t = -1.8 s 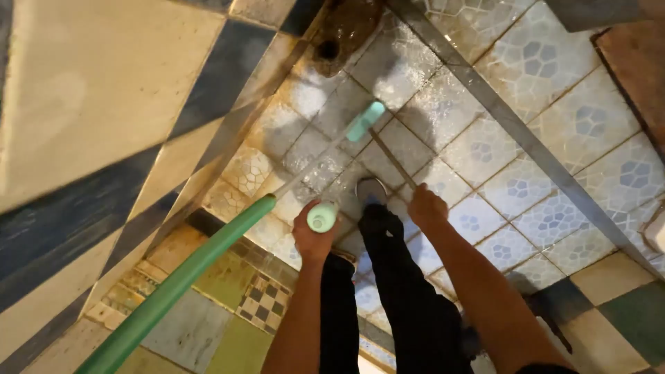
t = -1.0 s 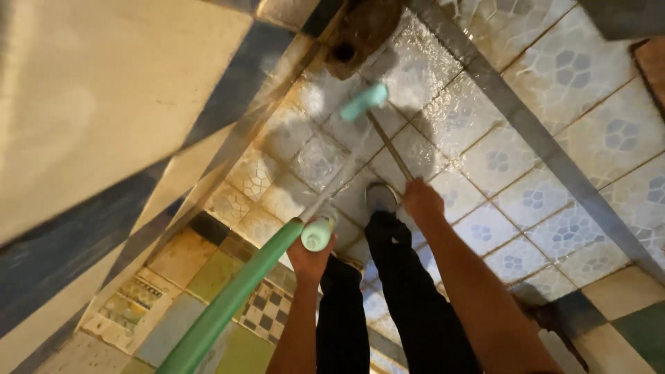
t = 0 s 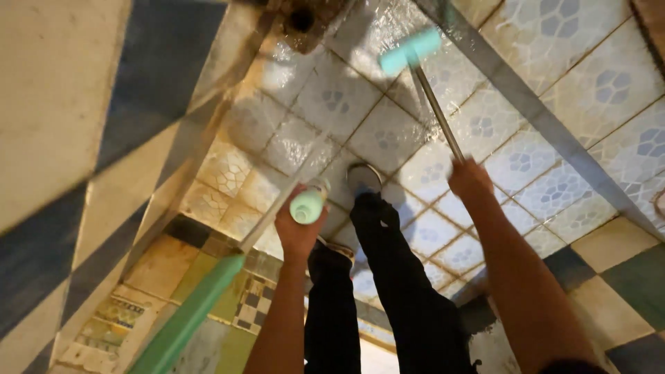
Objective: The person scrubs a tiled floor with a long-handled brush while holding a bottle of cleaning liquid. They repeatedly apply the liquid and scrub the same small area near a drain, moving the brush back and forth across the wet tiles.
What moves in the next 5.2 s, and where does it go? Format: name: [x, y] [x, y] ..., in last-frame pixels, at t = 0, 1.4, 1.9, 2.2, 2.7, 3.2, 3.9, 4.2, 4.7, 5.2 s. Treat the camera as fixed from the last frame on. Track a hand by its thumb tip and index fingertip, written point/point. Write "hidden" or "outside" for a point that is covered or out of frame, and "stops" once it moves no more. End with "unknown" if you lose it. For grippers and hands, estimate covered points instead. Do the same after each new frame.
long-handled turquoise scrub brush: [410, 53] [395, 213] [397, 189] [403, 201] [416, 219] [494, 195] [579, 112] [615, 132] [634, 161] [635, 160]
pale green cleaning liquid bottle: [309, 204] [325, 234] [321, 230] [322, 240] [327, 287] [403, 363] [495, 340] [515, 344] [467, 328] [452, 321]
left hand: [327, 211]/[305, 191] outside unknown
right hand: [455, 167]/[456, 169] [348, 218]/[338, 215] [335, 219]/[322, 210] [341, 229]/[326, 219] [343, 278]/[332, 262] [443, 290]/[404, 283] [486, 221]/[476, 224] [531, 253]/[518, 245] [554, 261]/[536, 262] [546, 249]/[522, 252]

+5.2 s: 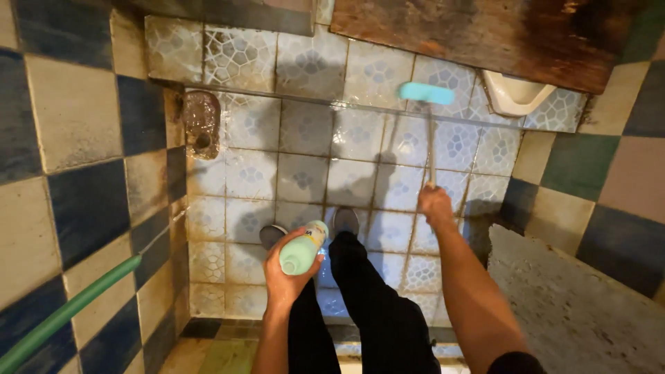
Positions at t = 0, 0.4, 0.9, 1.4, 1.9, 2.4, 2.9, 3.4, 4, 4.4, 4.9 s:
long-handled turquoise scrub brush: [427, 95] [390, 74] [387, 61] [316, 85] [334, 70] [369, 70] [374, 80] [374, 96] [442, 109] [445, 106] [449, 130]
pale green cleaning liquid bottle: [302, 249] [293, 248] [279, 244] [266, 247] [252, 249] [237, 255] [248, 249] [282, 243] [314, 245] [325, 234] [332, 234]
left hand: [323, 256]/[303, 232] [314, 254]/[292, 230] [302, 251]/[280, 226] [288, 251]/[265, 226] [276, 257]/[253, 230] [259, 262]/[238, 236] [267, 258]/[252, 233] [300, 252]/[285, 226] [332, 251]/[318, 226] [344, 241]/[319, 219] [333, 204]/[327, 210]
right hand: [424, 182]/[422, 195] [404, 168]/[406, 180] [382, 154]/[382, 174] [369, 163]/[377, 173] [364, 162]/[372, 175] [367, 158]/[372, 174] [393, 175]/[402, 187] [406, 195]/[412, 202] [458, 206]/[461, 208] [439, 197]/[439, 210] [458, 234]/[457, 245]

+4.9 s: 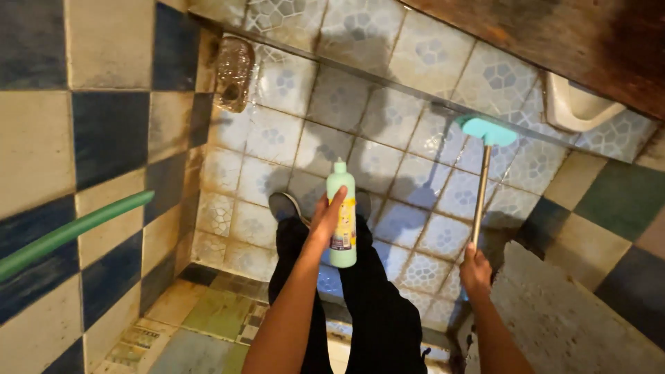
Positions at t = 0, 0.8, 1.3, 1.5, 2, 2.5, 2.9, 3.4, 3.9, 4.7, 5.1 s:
long-handled turquoise scrub brush: [488, 133] [392, 128] [391, 127] [383, 128] [370, 103] [223, 1] outside outside outside [273, 14] outside
pale green cleaning liquid bottle: [342, 215] [286, 224] [260, 218] [264, 213] [256, 213] [236, 170] [224, 154] [236, 153] [230, 146] [272, 170] [320, 183]
left hand: [351, 185]/[342, 190] [300, 199]/[295, 210] [259, 190]/[262, 204] [262, 187]/[265, 198] [259, 190]/[259, 199] [255, 175]/[232, 165] [242, 163]/[222, 151] [255, 162]/[236, 150] [247, 151]/[227, 140] [294, 164]/[268, 159] [341, 175]/[314, 176]
right hand: [471, 244]/[466, 254] [420, 235]/[420, 247] [413, 233]/[415, 244] [409, 233]/[411, 244] [403, 211]/[408, 223] [299, 89]/[314, 98] [338, 56]/[357, 74] [337, 64]/[352, 79] [293, 56]/[307, 70] [378, 61]/[394, 65] [360, 39]/[368, 48]

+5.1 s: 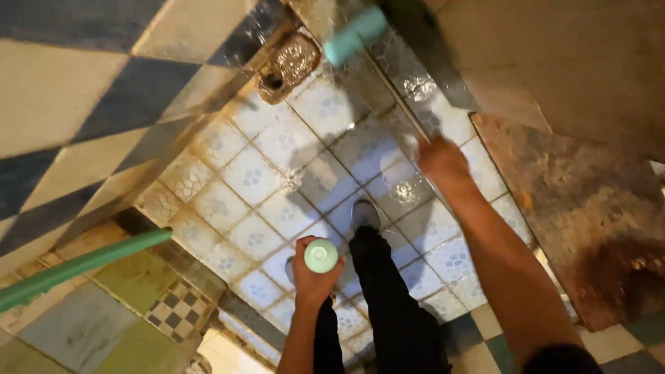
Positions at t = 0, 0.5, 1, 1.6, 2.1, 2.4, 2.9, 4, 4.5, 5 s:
long-handled turquoise scrub brush: [356, 36] [424, 115] [378, 46] [386, 55] [431, 130] [381, 39] [443, 120] [371, 36] [417, 123] [345, 129]
pale green cleaning liquid bottle: [320, 256] [309, 252] [304, 268] [302, 272] [293, 277] [292, 275] [299, 271] [300, 269] [293, 277] [277, 301]
left hand: [342, 260]/[318, 245] [328, 254]/[304, 239] [321, 271]/[298, 258] [319, 273]/[295, 262] [310, 276]/[287, 265] [308, 274]/[286, 264] [315, 270]/[290, 260] [316, 269]/[292, 259] [310, 277]/[285, 267] [289, 298]/[266, 291]
right hand: [426, 148]/[426, 153] [477, 217]/[491, 223] [443, 162]/[456, 171] [452, 164]/[468, 172] [503, 232]/[516, 229] [432, 106]/[453, 119] [503, 223]/[518, 221] [407, 93]/[429, 104] [545, 206]/[540, 183] [411, 143]/[434, 139]

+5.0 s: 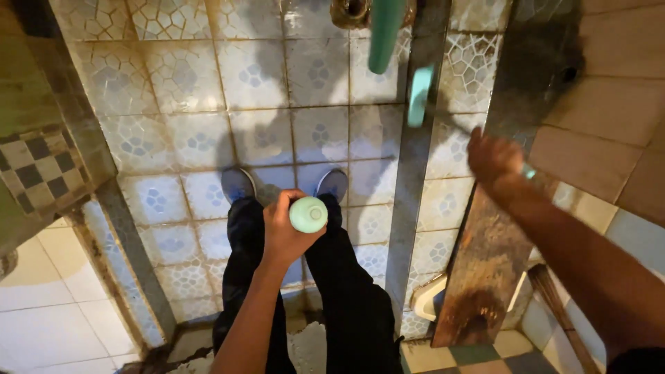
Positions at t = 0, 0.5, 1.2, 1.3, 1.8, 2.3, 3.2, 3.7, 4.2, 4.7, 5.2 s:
long-handled turquoise scrub brush: [421, 97] [420, 127] [413, 140] [413, 140] [419, 108] [412, 176] [408, 128] [333, 118] [300, 126] [221, 100] [200, 140]
pale green cleaning liquid bottle: [308, 215] [281, 219] [264, 219] [263, 220] [255, 217] [246, 220] [250, 205] [214, 219] [190, 230] [171, 234] [177, 218]
left hand: [321, 218]/[303, 199] [296, 224]/[274, 202] [283, 231]/[256, 203] [281, 232]/[255, 203] [268, 230]/[244, 205] [260, 228]/[234, 201] [267, 209]/[239, 186] [209, 185]/[218, 200] [179, 201]/[186, 200] [155, 202]/[168, 210] [189, 205]/[174, 207]
right hand: [477, 146]/[487, 155] [483, 159]/[484, 154] [478, 195]/[472, 163] [479, 189]/[476, 155] [483, 152]/[484, 134] [474, 201]/[471, 185] [472, 216]/[478, 209] [388, 226]/[395, 231] [365, 227]/[372, 224] [295, 193]/[294, 169] [274, 176]/[259, 158]

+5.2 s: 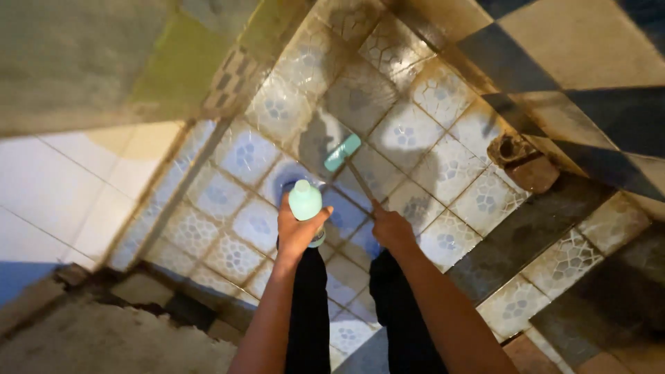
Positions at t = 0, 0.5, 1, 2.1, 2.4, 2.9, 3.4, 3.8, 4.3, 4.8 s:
long-handled turquoise scrub brush: [343, 154] [344, 45] [346, 82] [326, 78] [313, 104] [328, 96] [345, 95] [352, 92] [352, 89] [316, 114]
pale green cleaning liquid bottle: [306, 208] [312, 200] [295, 176] [288, 183] [294, 182] [285, 189] [284, 187] [288, 188] [289, 183] [291, 179]
left hand: [331, 209]/[306, 195] [331, 204]/[311, 191] [314, 180]/[294, 164] [307, 185]/[284, 167] [312, 186]/[291, 169] [302, 192]/[281, 175] [304, 190]/[283, 171] [305, 190]/[285, 172] [309, 188]/[288, 169] [309, 182]/[290, 165]
right hand: [378, 225]/[373, 200] [377, 134]/[377, 110] [378, 147]/[381, 128] [364, 140]/[375, 134] [362, 147]/[376, 152] [374, 151]/[378, 135] [372, 151]/[380, 153] [381, 147]/[383, 135] [383, 149]/[388, 143] [363, 159]/[366, 144]

